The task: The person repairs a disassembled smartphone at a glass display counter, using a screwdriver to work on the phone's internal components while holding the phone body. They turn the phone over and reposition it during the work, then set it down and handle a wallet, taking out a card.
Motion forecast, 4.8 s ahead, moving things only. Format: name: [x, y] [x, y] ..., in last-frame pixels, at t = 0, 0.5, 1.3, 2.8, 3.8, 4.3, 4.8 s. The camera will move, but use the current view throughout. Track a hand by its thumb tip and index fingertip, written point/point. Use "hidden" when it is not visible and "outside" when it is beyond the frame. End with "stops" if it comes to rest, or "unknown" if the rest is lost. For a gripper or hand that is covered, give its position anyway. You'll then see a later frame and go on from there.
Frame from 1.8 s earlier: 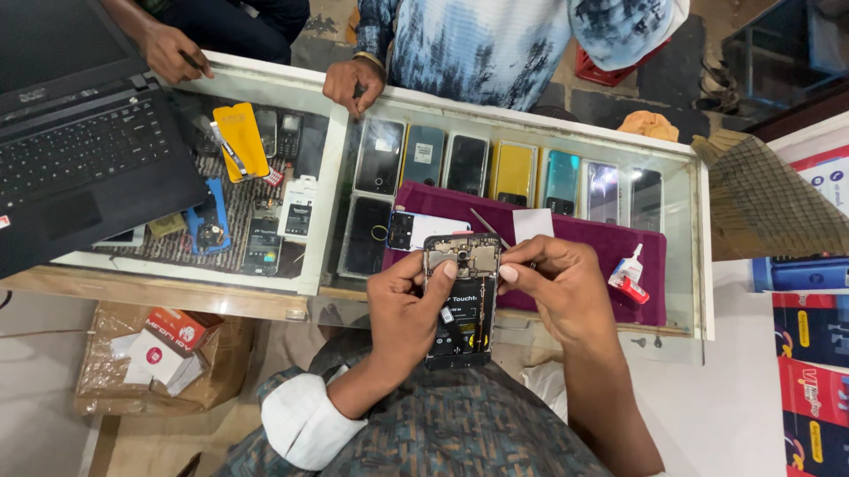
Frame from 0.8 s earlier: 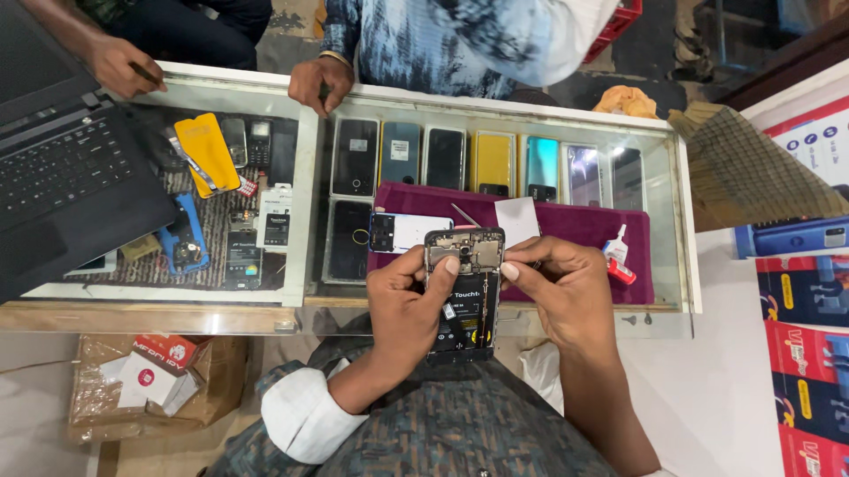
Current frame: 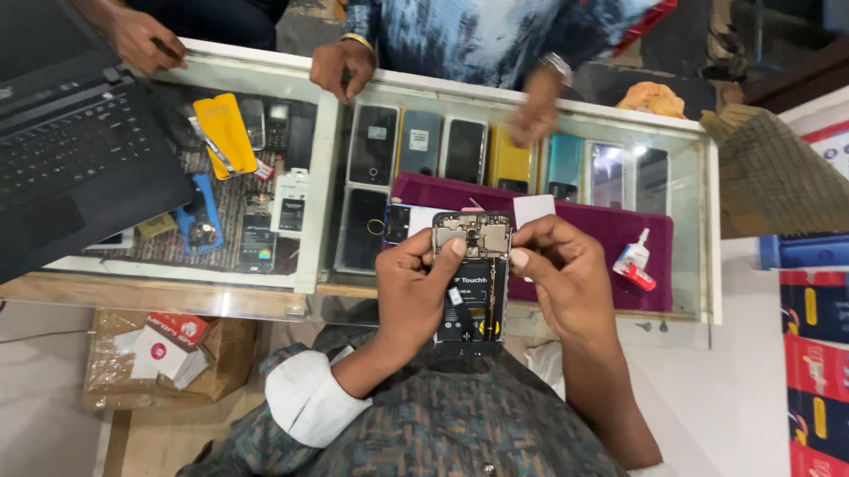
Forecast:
opened smartphone body: [470, 281] [463, 283] [454, 311] [362, 311] [346, 284] [320, 295] [399, 299]
black plastic motherboard cover: [397, 223] [397, 223] [397, 223] [411, 219] [413, 223] [451, 221] [535, 242]
left hand: [464, 243]/[475, 238] [454, 244]/[464, 235] [440, 273]/[453, 270] [328, 283]/[337, 263] [335, 240]/[352, 240] [308, 247]/[325, 249] [392, 247]/[404, 251]
right hand: [514, 256]/[516, 240] [495, 257]/[492, 245] [468, 281]/[467, 278] [396, 230]/[413, 200] [396, 223]/[433, 181] [456, 206]/[461, 197] [541, 231]/[538, 239]

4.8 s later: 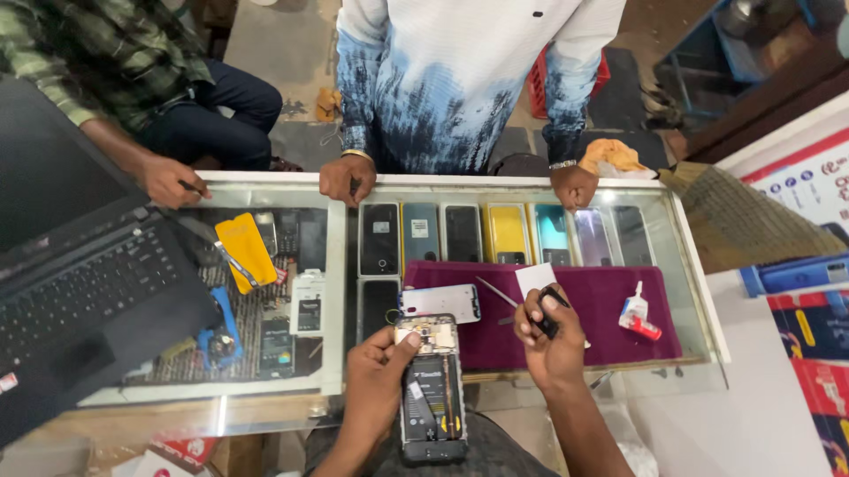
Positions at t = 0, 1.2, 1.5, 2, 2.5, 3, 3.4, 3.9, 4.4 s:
opened smartphone body: [430, 387] [502, 416] [499, 410] [500, 402] [499, 401] [507, 407] [496, 405] stops
black plastic motherboard cover: [548, 311] [509, 378] [497, 366] [494, 362] [496, 357] [508, 363] [493, 359] stops
left hand: [415, 335]/[426, 338] [488, 368]/[485, 386] [485, 380]/[492, 364] [472, 387]/[492, 361] [489, 375]/[498, 357] [493, 391]/[499, 376] [483, 370]/[492, 355] [479, 365]/[487, 361] [482, 364]/[487, 367]
right hand: [551, 299]/[549, 307] [533, 374]/[531, 349] [523, 358]/[520, 336] [511, 354]/[508, 331] [506, 360]/[505, 330] [517, 361]/[512, 342] [533, 339]/[518, 338] [528, 359]/[518, 347] [523, 363]/[516, 349]

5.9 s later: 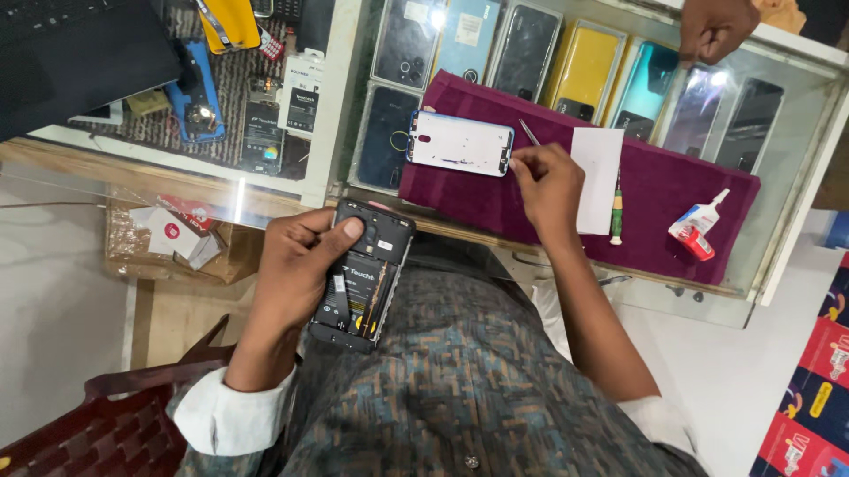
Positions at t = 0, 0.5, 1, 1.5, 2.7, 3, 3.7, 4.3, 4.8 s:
opened smartphone body: [359, 276] [375, 278] [393, 284] [425, 295] [551, 207] [556, 180] [567, 181] [579, 189] [547, 200]
black plastic motherboard cover: [373, 232] [396, 237] [429, 248] [465, 267] [557, 203] [558, 179] [570, 177] [596, 171] [568, 180]
left hand: [358, 224]/[375, 222] [382, 230]/[401, 226] [424, 242]/[442, 237] [469, 266]/[458, 262] [580, 195]/[562, 196] [560, 184]/[561, 177] [600, 163]/[590, 169] [598, 148]/[579, 171] [562, 168]/[550, 188]
right hand: [512, 161]/[516, 155] [507, 135]/[512, 134] [523, 134]/[523, 134] [484, 234]/[483, 235] [552, 190]/[556, 180] [555, 172]/[562, 164] [557, 175]/[552, 157] outside outside

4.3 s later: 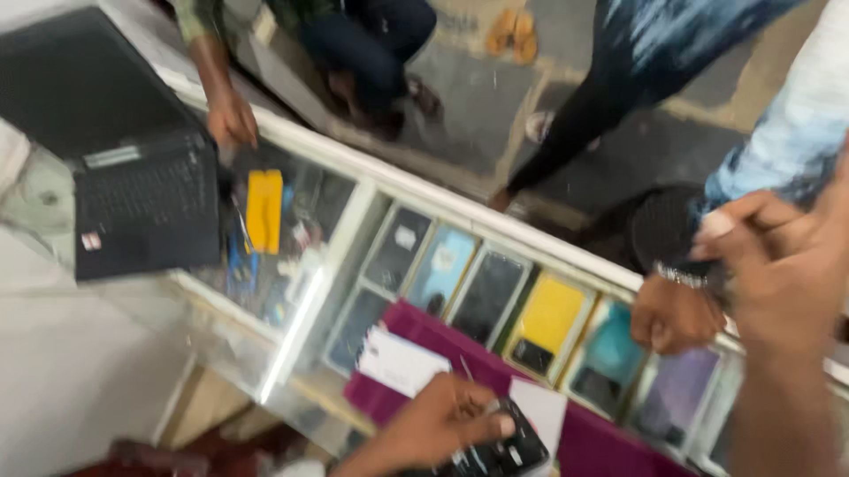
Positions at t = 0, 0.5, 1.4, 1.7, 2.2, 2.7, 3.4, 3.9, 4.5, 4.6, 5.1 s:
opened smartphone body: [488, 453] [473, 444] outside outside outside outside outside outside outside outside outside
black plastic motherboard cover: [512, 440] [500, 429] [485, 456] outside [346, 476] [364, 460] [396, 447] [380, 447] [376, 455] [371, 455] [375, 469]
green screwdriver: outside outside outside outside outside [582, 468] [597, 468] outside outside outside outside
left hand: [516, 417]/[500, 430] [496, 414]/[483, 429] [478, 451]/[475, 461] outside [335, 459]/[389, 423] [347, 443]/[402, 446] [386, 434]/[433, 428] [364, 427]/[417, 422] [360, 433]/[413, 427] [354, 432]/[406, 428] [359, 443]/[411, 439]
right hand: [706, 218]/[712, 228] [699, 217]/[803, 142] [499, 451]/[498, 436] outside/[432, 475] [352, 470]/[360, 446] [584, 445]/[604, 454] [597, 451]/[621, 425] outside [601, 446]/[605, 455] outside outside

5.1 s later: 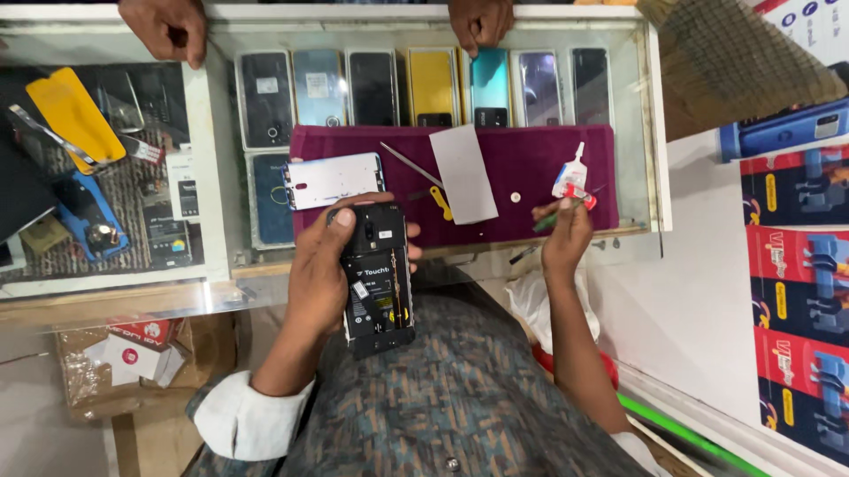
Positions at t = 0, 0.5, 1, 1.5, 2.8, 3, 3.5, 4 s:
opened smartphone body: [377, 278] [370, 284] [370, 288] [373, 292] [386, 268] [388, 267] stops
black plastic motherboard cover: [371, 229] [363, 235] [364, 240] [368, 242] [387, 228] stops
green screwdriver: [550, 219] [523, 212] [539, 216] [519, 211] [435, 249] [432, 246] [417, 234] [417, 230]
left hand: [345, 206]/[386, 195] [334, 216]/[376, 204] [336, 221]/[378, 208] [342, 224]/[383, 211] [381, 218]/[391, 197] [379, 218]/[392, 195] [380, 211]/[396, 189] [380, 211]/[395, 188]
right hand: [565, 183]/[552, 189] [497, 203]/[509, 195] [543, 183]/[530, 188] [517, 190]/[514, 194] [432, 249]/[438, 228] [429, 247]/[437, 224] [425, 245]/[428, 219] [417, 245]/[431, 222]

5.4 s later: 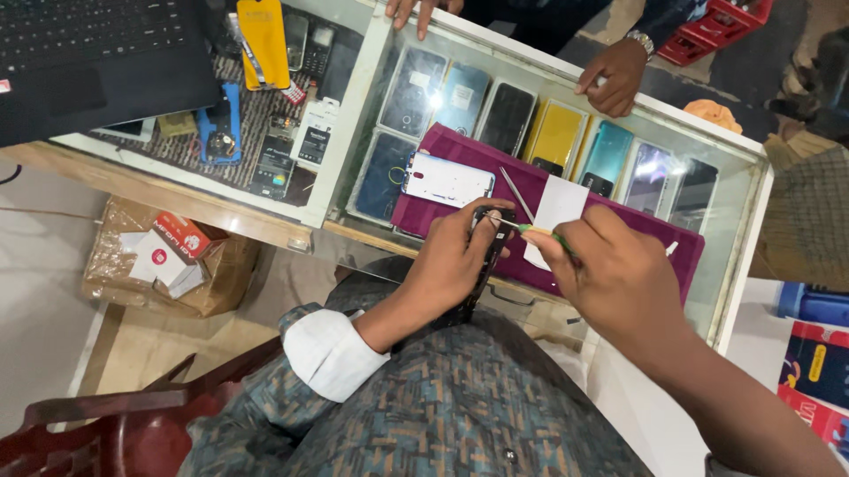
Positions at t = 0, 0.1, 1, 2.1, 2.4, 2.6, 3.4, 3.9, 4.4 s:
opened smartphone body: [480, 265] [476, 266] [471, 274] [451, 271] [440, 270] [436, 277] [365, 280] [398, 273] [442, 320]
black plastic motherboard cover: [494, 229] [492, 229] [487, 235] [461, 229] [437, 228] [434, 236] [358, 241] [408, 233] [486, 303]
green screwdriver: [541, 235] [543, 237] [540, 232] [599, 215] [616, 263] [615, 258] [614, 267] stops
yellow rubber band: [398, 175] [398, 175] [398, 175] [398, 175] [398, 175] [398, 175] [389, 174] [418, 198] [457, 230]
left hand: [494, 216]/[510, 207] [492, 215]/[508, 207] [488, 220]/[507, 209] [458, 215]/[482, 213] [433, 218]/[456, 221] [431, 230]/[448, 233] [355, 241]/[369, 234] [400, 231]/[410, 221] [479, 299]/[486, 299]
right hand: [532, 250]/[556, 241] [526, 256]/[544, 236] [518, 244]/[540, 235] [593, 221]/[595, 192] [613, 259]/[633, 238] [599, 257]/[622, 240] [389, 168]/[393, 165] [423, 236]/[420, 233] [509, 197]/[457, 219]

